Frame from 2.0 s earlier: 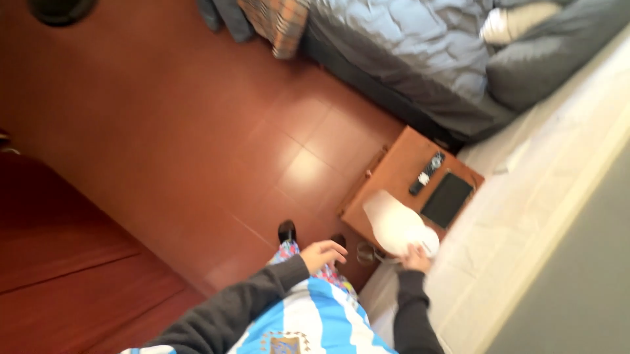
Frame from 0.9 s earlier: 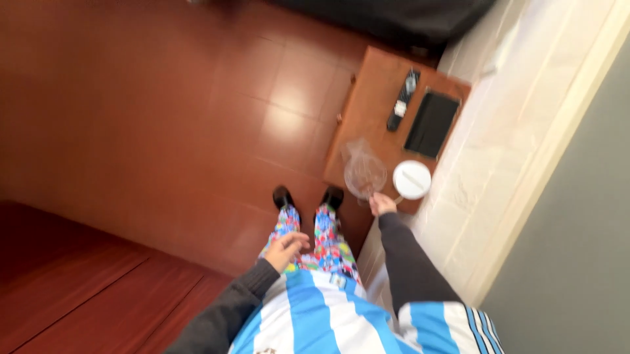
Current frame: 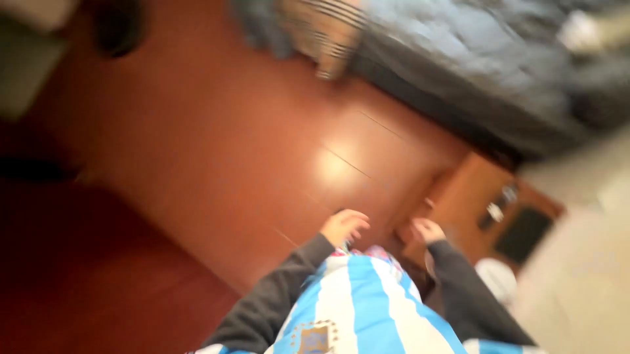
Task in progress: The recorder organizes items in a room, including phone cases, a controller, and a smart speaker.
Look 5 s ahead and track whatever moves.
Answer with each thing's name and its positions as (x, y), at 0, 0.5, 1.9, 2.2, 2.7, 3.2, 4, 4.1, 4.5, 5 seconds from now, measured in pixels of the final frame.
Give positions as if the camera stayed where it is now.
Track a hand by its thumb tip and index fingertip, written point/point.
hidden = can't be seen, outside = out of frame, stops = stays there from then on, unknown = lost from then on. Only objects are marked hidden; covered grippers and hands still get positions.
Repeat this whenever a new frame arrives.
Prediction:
black TV remote control: (497, 207) (496, 208) (263, 92) (216, 58) outside outside outside outside outside outside
clear acrylic lamp plate: (453, 245) (459, 229) hidden hidden hidden hidden hidden hidden hidden hidden
left hand: (361, 223)/(366, 221) (378, 183)/(384, 185) (256, 81)/(253, 76) (212, 49)/(211, 46) outside outside outside outside outside outside
right hand: (418, 225)/(415, 222) (476, 214)/(489, 210) (257, 95)/(255, 90) (208, 62)/(207, 55) outside outside outside outside outside outside

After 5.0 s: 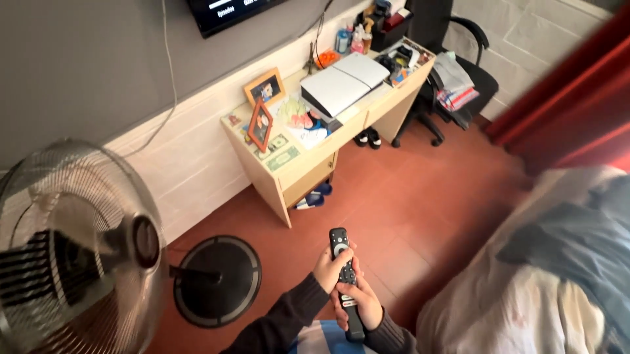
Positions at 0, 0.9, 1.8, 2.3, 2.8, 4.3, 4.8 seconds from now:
black TV remote control: (346, 283) (378, 165) (364, 148) stops
left hand: (350, 251)/(353, 247) (375, 142)/(377, 140) (363, 127)/(365, 124) stops
right hand: (343, 283)/(338, 280) (377, 163)/(371, 165) (361, 146)/(358, 151) (359, 145)/(355, 150) stops

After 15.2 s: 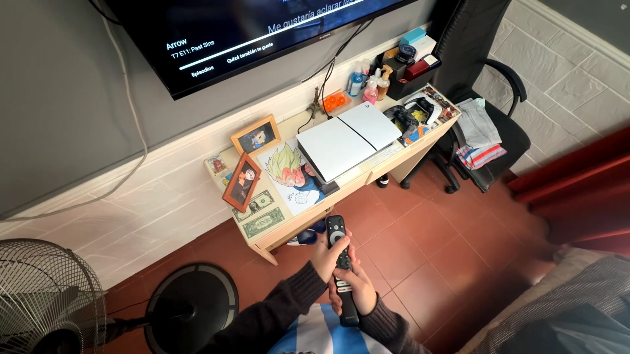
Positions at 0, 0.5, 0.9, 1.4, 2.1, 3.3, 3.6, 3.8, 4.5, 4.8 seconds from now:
black TV remote control: (343, 270) (347, 271) (351, 271) (353, 271) (358, 269) (364, 259) (371, 251) (372, 244) (296, 208) (276, 191)
left hand: (347, 238)/(349, 235) (352, 241)/(355, 237) (355, 242)/(362, 237) (355, 242)/(363, 238) (358, 241)/(365, 236) (349, 245)/(354, 238) (359, 260)/(356, 240) (364, 268)/(358, 239) (300, 232)/(288, 212) (275, 208)/(269, 191)
right hand: (339, 269)/(335, 271) (348, 260)/(339, 251) (356, 256)/(345, 249) (356, 259)/(341, 258) (358, 258)/(345, 269) (366, 248)/(351, 253) (372, 245)/(359, 242) (371, 245)/(362, 236) (373, 247)/(365, 228) (373, 239)/(368, 225)

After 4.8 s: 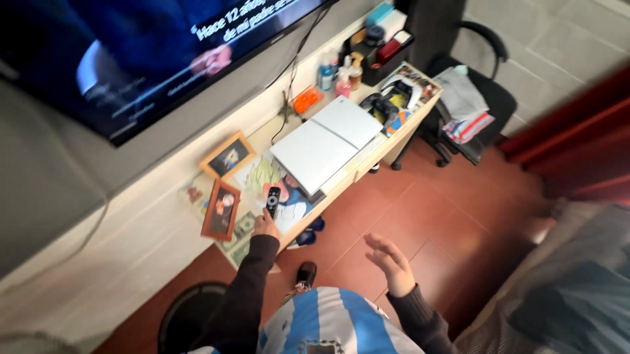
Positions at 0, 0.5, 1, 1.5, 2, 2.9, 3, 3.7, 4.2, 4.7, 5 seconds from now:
left hand: (274, 224)/(264, 207) (264, 209)/(262, 198) (270, 211)/(272, 199) (330, 215)/(334, 206) (389, 326)/(399, 326) outside outside outside outside outside outside
right hand: (382, 252)/(374, 236) (358, 250)/(352, 237) (341, 245)/(337, 232) (368, 262)/(364, 251) (411, 353)/(409, 338) outside outside outside outside outside outside

